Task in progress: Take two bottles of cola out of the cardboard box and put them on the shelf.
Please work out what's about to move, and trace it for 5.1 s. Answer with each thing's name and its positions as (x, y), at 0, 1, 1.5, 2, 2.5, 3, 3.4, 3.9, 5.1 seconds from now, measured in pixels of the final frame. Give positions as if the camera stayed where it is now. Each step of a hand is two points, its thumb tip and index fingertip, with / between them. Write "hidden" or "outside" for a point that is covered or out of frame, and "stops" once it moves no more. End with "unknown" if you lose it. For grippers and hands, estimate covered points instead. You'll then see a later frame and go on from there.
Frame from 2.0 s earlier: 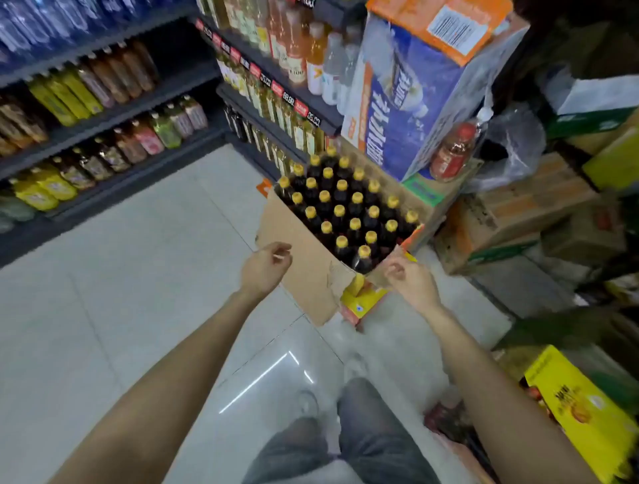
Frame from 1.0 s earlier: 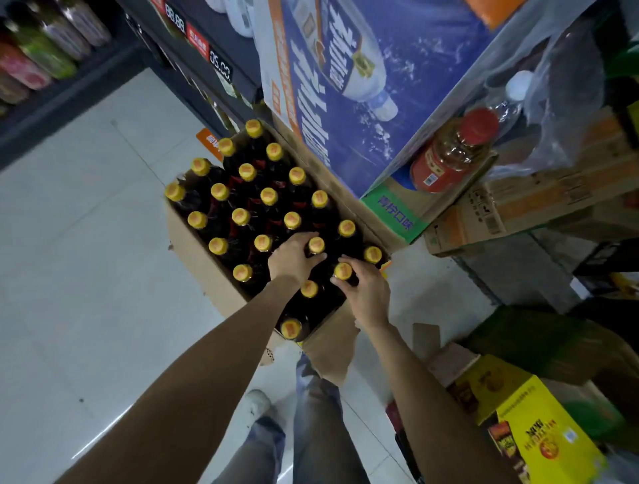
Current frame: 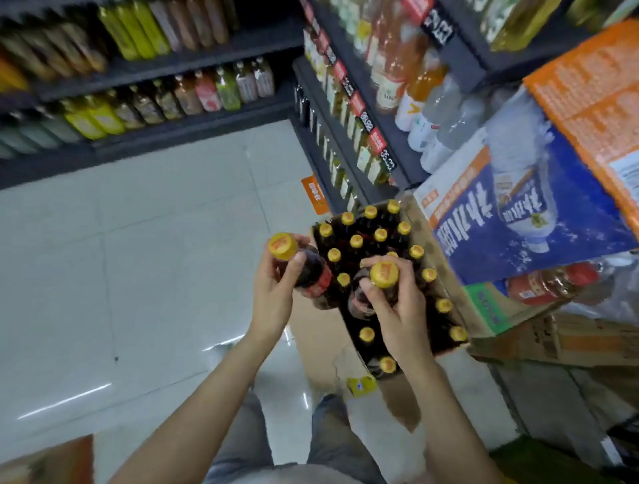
cola bottle with yellow cap: (308, 271) outside outside outside outside outside outside outside hidden
cola bottle with yellow cap: (371, 292) outside outside outside outside outside outside outside hidden
left hand: (306, 250)/(309, 244) outside outside outside outside outside outside outside outside
right hand: (363, 277)/(367, 260) outside outside outside outside outside outside outside outside

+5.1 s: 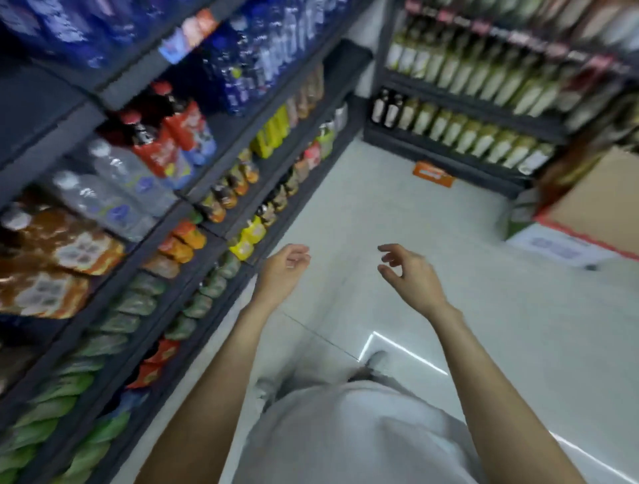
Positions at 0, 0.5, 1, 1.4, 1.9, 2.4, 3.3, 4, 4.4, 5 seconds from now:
cola bottle with yellow cap: hidden outside outside outside outside outside outside (335, 236) outside outside
cola bottle with yellow cap: hidden outside outside outside outside outside outside (366, 173) outside outside
left hand: (309, 261)/(310, 256) (531, 220)/(528, 218) outside outside outside outside outside (314, 200)/(284, 226) outside outside
right hand: (379, 265)/(378, 249) (612, 279)/(607, 271) outside outside outside outside outside (342, 169)/(321, 163) outside outside

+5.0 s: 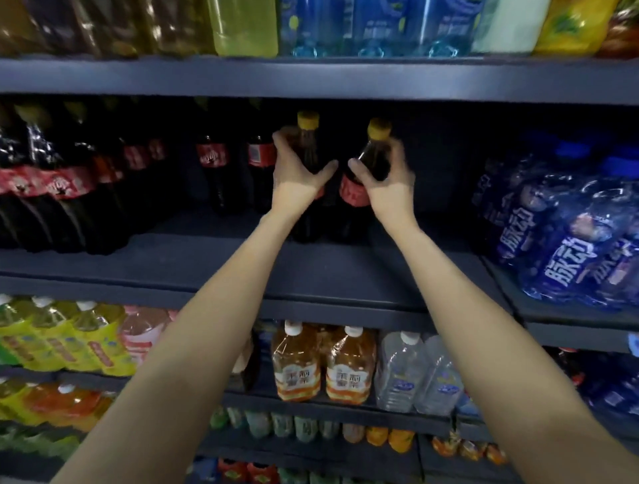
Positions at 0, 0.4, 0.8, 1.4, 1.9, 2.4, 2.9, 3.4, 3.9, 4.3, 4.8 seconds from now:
cola bottle with yellow cap: (310, 178) (303, 171) (309, 158) (306, 163) stops
cola bottle with yellow cap: (361, 184) (339, 170) (339, 159) (347, 164) stops
left hand: (337, 160)/(293, 136) (317, 200)/(282, 137) (320, 181)/(292, 135) (327, 207)/(317, 193) outside unknown
right hand: (349, 159)/(374, 144) (328, 204)/(360, 153) (326, 191)/(358, 152) (361, 213)/(368, 191) outside unknown

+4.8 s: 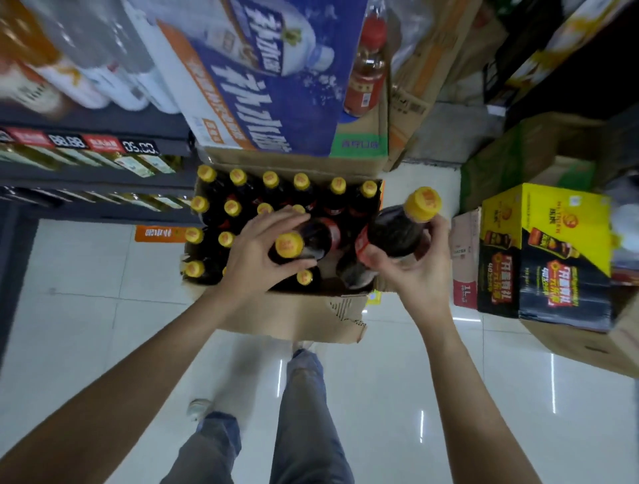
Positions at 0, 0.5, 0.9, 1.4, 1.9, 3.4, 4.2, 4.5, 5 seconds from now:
cola bottle with yellow cap: (310, 240) outside hidden hidden hidden hidden hidden hidden hidden
cola bottle with yellow cap: (387, 239) outside outside hidden hidden hidden hidden hidden hidden
left hand: (316, 256)/(306, 213) outside unknown
right hand: (367, 249)/(406, 213) outside outside unknown

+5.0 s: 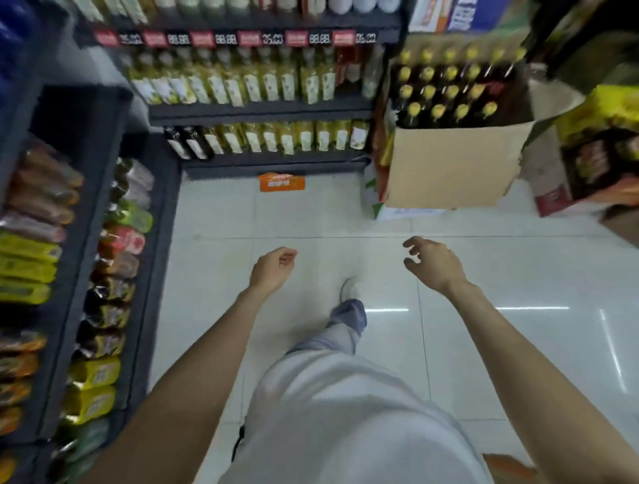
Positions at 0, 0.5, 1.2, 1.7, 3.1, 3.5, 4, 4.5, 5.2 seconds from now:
cola bottle with yellow cap: (459, 118) (459, 118) (457, 120) (459, 121) (298, 456) hidden hidden hidden hidden
cola bottle with yellow cap: (485, 115) (485, 115) (480, 120) (511, 96) (279, 314) outside hidden hidden hidden
left hand: (291, 265)/(297, 260) (413, 140)/(414, 136) (464, 124)/(447, 114) (465, 126)/(447, 114) (244, 445)/(196, 445) unknown
right hand: (407, 256)/(406, 243) (497, 134)/(495, 127) (479, 131)/(473, 116) (504, 102)/(506, 95) (233, 325)/(204, 312) unknown

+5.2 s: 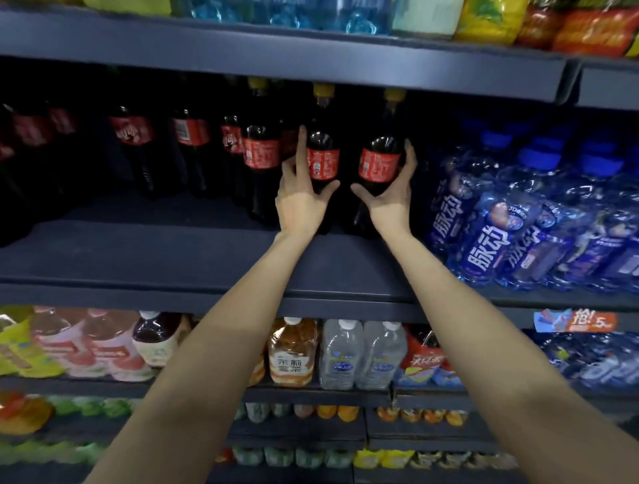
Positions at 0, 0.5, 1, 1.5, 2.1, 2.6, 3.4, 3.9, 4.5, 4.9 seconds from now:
cola bottle with yellow cap: (379, 164) (362, 146) (376, 144) hidden hidden hidden hidden hidden hidden hidden
left hand: (339, 181)/(297, 129) (330, 198)/(301, 141) (339, 204)/(338, 188) outside unknown
right hand: (351, 188)/(402, 147) (341, 171)/(383, 133) (393, 219)/(399, 193) outside unknown

